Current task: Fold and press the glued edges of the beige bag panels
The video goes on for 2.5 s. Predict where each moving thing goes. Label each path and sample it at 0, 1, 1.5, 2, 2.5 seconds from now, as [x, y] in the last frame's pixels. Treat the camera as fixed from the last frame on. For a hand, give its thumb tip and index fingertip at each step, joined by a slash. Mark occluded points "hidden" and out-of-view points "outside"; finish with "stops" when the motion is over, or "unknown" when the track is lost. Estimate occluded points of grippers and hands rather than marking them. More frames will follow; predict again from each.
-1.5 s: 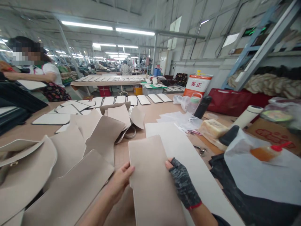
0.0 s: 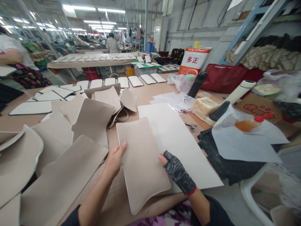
beige bag panel with handle: [141, 163] [144, 166] [142, 163] [139, 161] [136, 172]
left hand: [129, 143]/[131, 143] [130, 146]/[132, 144] [129, 149]/[129, 146] [127, 151]/[126, 146] [128, 156]/[127, 150]
right hand: [160, 153]/[161, 162] [159, 152]/[160, 158] [161, 157]/[160, 164] [156, 165]/[154, 158] [148, 147]/[147, 155]

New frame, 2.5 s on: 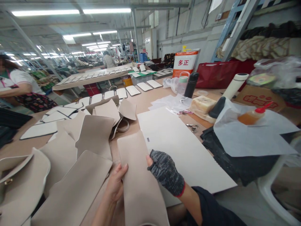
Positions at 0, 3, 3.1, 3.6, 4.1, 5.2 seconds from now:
beige bag panel with handle: [128, 109] [148, 161] [146, 164] [142, 175] [141, 180] [142, 178]
left hand: [131, 166]/[130, 160] [159, 187]/[161, 188] [157, 174]/[159, 175] [152, 164]/[148, 170] [150, 165]/[146, 172] [140, 160]/[140, 160]
right hand: [148, 155]/[149, 163] [166, 162]/[167, 150] [165, 164]/[166, 150] [153, 164]/[155, 170] [151, 168]/[152, 172] [158, 165]/[152, 157]

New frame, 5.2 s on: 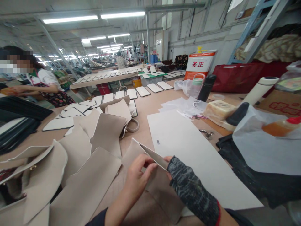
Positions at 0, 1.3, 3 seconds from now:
beige bag panel with handle: [155, 181] [164, 187] [156, 181]
left hand: [153, 162]/[152, 162] [148, 171]/[147, 176] [158, 169]/[159, 171]
right hand: [170, 170]/[164, 160] [178, 162]/[175, 164] [169, 168]/[165, 165]

